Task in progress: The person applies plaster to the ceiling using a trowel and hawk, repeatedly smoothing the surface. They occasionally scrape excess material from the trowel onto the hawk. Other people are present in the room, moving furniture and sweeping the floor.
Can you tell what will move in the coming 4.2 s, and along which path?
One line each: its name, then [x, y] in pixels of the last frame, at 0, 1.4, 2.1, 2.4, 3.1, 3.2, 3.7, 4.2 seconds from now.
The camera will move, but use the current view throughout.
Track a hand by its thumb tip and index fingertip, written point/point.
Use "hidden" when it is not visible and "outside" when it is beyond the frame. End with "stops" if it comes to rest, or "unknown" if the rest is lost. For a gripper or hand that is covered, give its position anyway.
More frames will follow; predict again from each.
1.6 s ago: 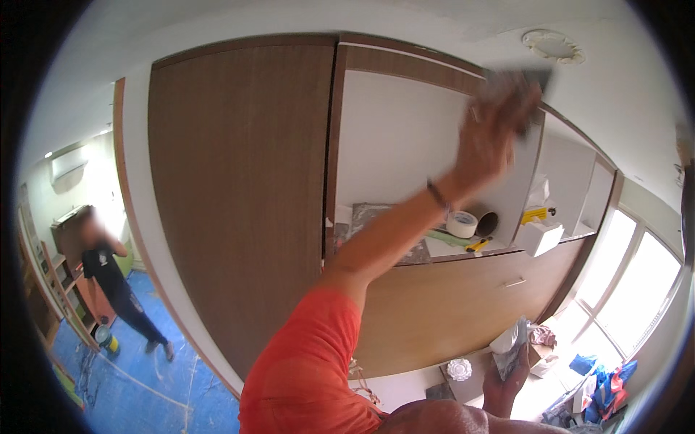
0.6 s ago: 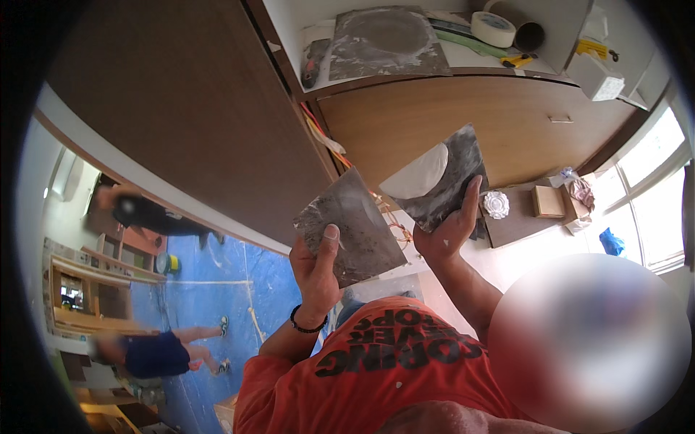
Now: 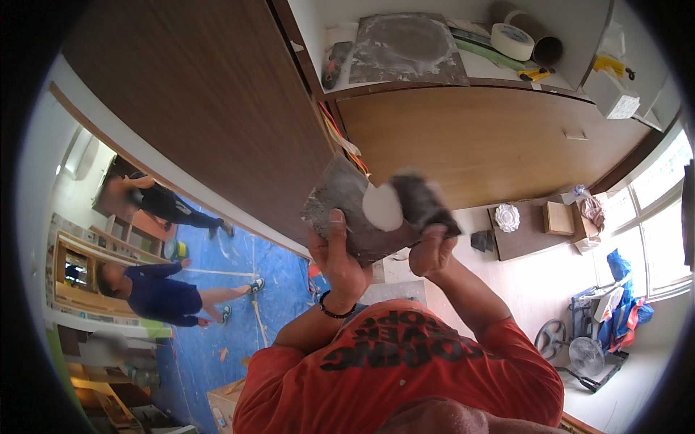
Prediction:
light gray metal plastering blade: [350, 210] [241, 294] [185, 283] [244, 294] [221, 309] [175, 334] hidden hidden
dark plaster-smeared metal hawk blade: [421, 204] [252, 240] [240, 244] [250, 233] [269, 285] [254, 272] [235, 256] [240, 239]
left hand: [339, 220]/[328, 195] [235, 308]/[230, 294] [184, 282]/[183, 269] [224, 285]/[227, 277] [208, 326]/[202, 320] [171, 356]/[161, 350] unknown
right hand: [432, 227]/[417, 186] [263, 230]/[248, 240] [237, 223]/[233, 229] [251, 214]/[245, 220] [251, 266]/[258, 274] [242, 255]/[253, 269] [222, 224]/[230, 247] [231, 203]/[231, 230]

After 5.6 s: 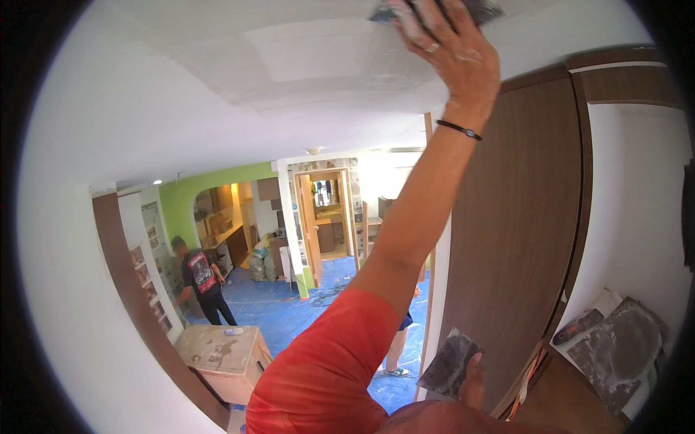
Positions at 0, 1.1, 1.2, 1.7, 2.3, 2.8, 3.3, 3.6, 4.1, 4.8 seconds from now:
light gray metal plastering blade: [437, 9] [446, 23] [490, 106] [444, 360] [387, 307] [184, 48] [470, 89] [453, 343] [350, 343] [321, 282]
dark plaster-smeared metal hawk blade: [450, 363] [454, 359] [464, 354] [461, 326] [452, 342] [456, 337] [471, 347] [465, 367] [435, 333] [397, 348]
left hand: [443, 8]/outside [445, 54]/outside [470, 144]/[481, 96] [425, 380]/[450, 369] [370, 307]/[390, 296] [216, 50]/[167, 44] [473, 117]/[480, 80] [438, 363]/[454, 345] [339, 350]/[341, 339] [312, 285]/[307, 275]
right hand: [481, 352]/[458, 356] [489, 349]/[468, 347] [498, 345]/[478, 340] [478, 332]/[456, 328] [475, 337]/[460, 325] [477, 335]/[465, 325] [492, 343]/[479, 333] [480, 346]/[466, 336] [463, 327]/[448, 317] [406, 334]/[398, 347]

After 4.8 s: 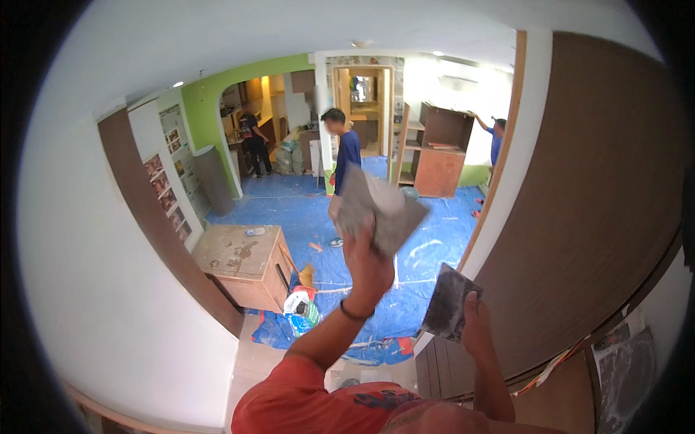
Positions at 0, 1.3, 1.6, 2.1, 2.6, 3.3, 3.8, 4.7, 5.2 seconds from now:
light gray metal plastering blade: [380, 210] hidden hidden hidden hidden hidden [400, 321] [308, 312] [285, 301]
dark plaster-smeared metal hawk blade: [452, 303] [448, 309] [446, 310] [447, 312] [445, 315] [443, 327] [426, 313] [373, 280] [301, 279]
left hand: [369, 215]/[361, 197] outside outside outside outside unknown
right hand: [468, 291]/[451, 299] [475, 296]/[450, 301] [473, 299]/[448, 304] [472, 300]/[451, 302] [471, 303]/[448, 307] [473, 314]/[448, 315] [460, 302]/[438, 293] [401, 275]/[385, 262] [312, 276]/[293, 282]

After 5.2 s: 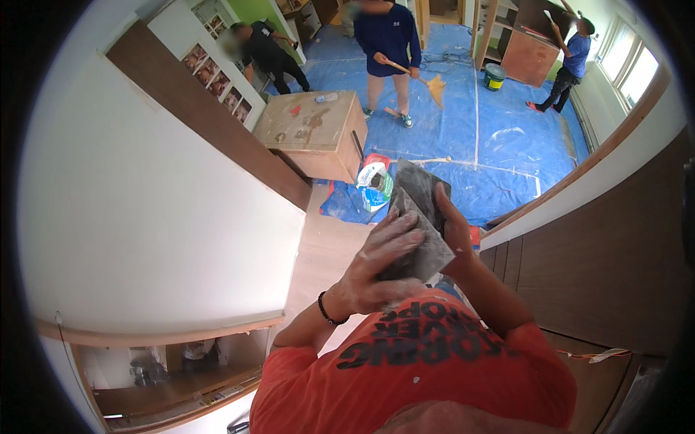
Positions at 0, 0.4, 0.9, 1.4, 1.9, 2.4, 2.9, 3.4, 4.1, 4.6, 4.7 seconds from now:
light gray metal plastering blade: [416, 239] [284, 237] [283, 246] hidden hidden hidden hidden hidden hidden hidden hidden
dark plaster-smeared metal hawk blade: [424, 189] [373, 180] [345, 234] [351, 192] [350, 175] [349, 180] [373, 165] [375, 165] [394, 150] [393, 151] [388, 154]
left hand: [406, 280]/[410, 255] [286, 245]/[285, 228] [261, 261]/[254, 248] unknown
right hand: [440, 186]/[411, 191] [396, 155]/[369, 156] [345, 215]/[344, 225] [355, 157]/[340, 176] [356, 137]/[337, 151] [354, 137]/[333, 159] [383, 122]/[361, 141] [387, 121]/[363, 137] [412, 114]/[388, 127] [410, 111]/[383, 125] [403, 114]/[375, 130]

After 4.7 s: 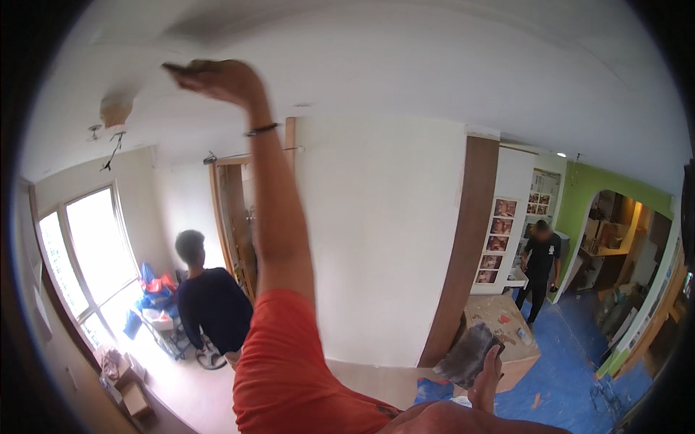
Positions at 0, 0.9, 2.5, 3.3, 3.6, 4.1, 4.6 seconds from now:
light gray metal plastering blade: [193, 69] [577, 38] [316, 352] [215, 303] [230, 294] [113, 225] hidden
dark plaster-smeared metal hawk blade: [469, 356] [509, 395] [410, 324] [282, 269] [279, 267] [280, 291] [288, 288]
left hand: [196, 61]/[167, 64] [592, 53]/[575, 18] [309, 350]/[311, 346] [213, 316]/[207, 302] [221, 296]/[218, 283] [129, 240]/[110, 235] unknown
right hand: [498, 347]/[484, 343] [533, 400]/[522, 391] [409, 340]/[423, 314] [304, 267]/[290, 260] [300, 258]/[287, 251] [281, 271]/[288, 293] [293, 268]/[288, 279]

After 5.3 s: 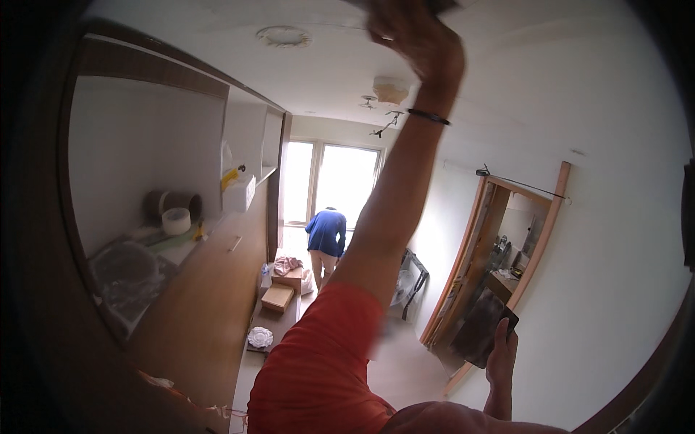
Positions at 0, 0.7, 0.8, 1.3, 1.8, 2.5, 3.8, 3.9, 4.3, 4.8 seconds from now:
light gray metal plastering blade: [407, 4] [445, 2] [450, 2] [477, 4] [474, 44] [530, 59] hidden hidden [523, 174] outside
dark plaster-smeared metal hawk blade: [483, 330] [477, 327] [479, 329] [506, 352] [500, 356] [503, 372] outside outside [570, 403] [552, 382]
left hand: [413, 6]/outside outside outside [495, 6]/outside [487, 71]/[477, 33] [529, 74]/[502, 37] unknown
right hand: [503, 319]/[491, 323] [499, 315]/[485, 319] [500, 317]/[486, 322] [528, 345]/[512, 344] [527, 347]/[509, 345] [529, 365]/[510, 365] unknown

